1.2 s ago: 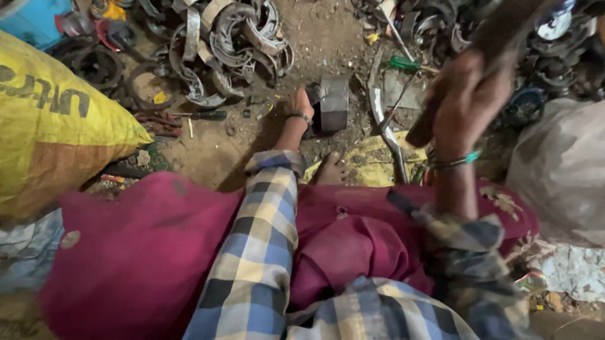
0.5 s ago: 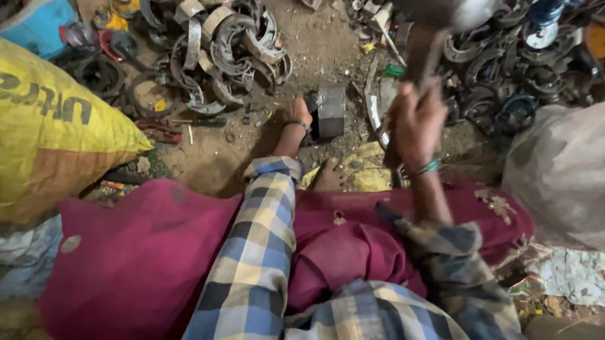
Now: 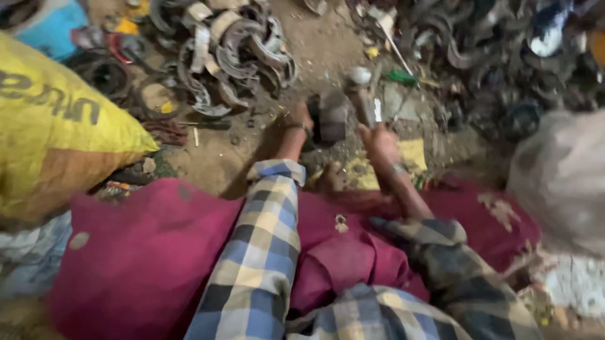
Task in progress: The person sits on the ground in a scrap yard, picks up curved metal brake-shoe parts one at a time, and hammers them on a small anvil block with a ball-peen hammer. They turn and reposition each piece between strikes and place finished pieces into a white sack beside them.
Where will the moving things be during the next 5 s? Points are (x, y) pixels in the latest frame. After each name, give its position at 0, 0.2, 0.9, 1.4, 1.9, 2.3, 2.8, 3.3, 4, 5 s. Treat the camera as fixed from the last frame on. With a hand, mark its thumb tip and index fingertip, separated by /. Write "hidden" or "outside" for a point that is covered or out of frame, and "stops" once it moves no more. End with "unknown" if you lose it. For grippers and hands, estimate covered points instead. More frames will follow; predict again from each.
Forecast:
ball-peen hammer with wooden handle: (366, 109) (395, 84) (380, 112) (364, 111) (403, 91) (364, 111) (434, 70) (378, 118) (388, 141) (388, 141)
black curved scrap part: (312, 121) (315, 121) (314, 119) (314, 119) (313, 122) (312, 122) (314, 119) (296, 114) (285, 120) (285, 120)
small silvery metal piece: hidden hidden hidden hidden hidden hidden hidden hidden (288, 92) (275, 51)
left hand: (312, 102)/(307, 84) (310, 106)/(306, 93) (310, 109)/(307, 91) (308, 111)/(305, 95) (318, 121)/(309, 88) (318, 126)/(308, 87) (322, 122)/(317, 96) (305, 118)/(285, 90) (294, 98)/(292, 84) (286, 65)/(282, 49)
right hand: (356, 128)/(368, 131) (391, 100)/(393, 105) (369, 122)/(377, 129) (359, 124)/(374, 115) (394, 105)/(396, 110) (360, 129)/(377, 119) (416, 95)/(415, 87) (380, 117)/(374, 136) (319, 110)/(309, 87) unknown

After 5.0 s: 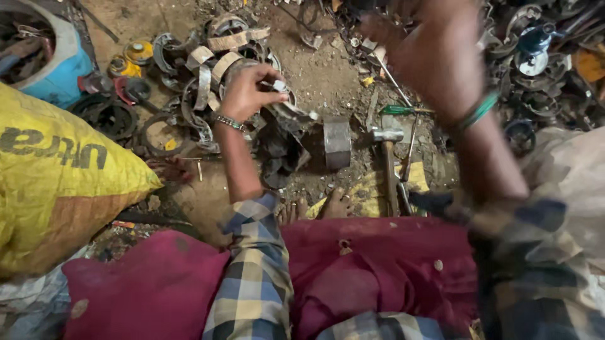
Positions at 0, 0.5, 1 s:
small silvery metal piece: (276, 86) (443, 139) hidden
left hand: (287, 99)/(282, 84) (330, 128)/(352, 77) (302, 123)/(311, 94)

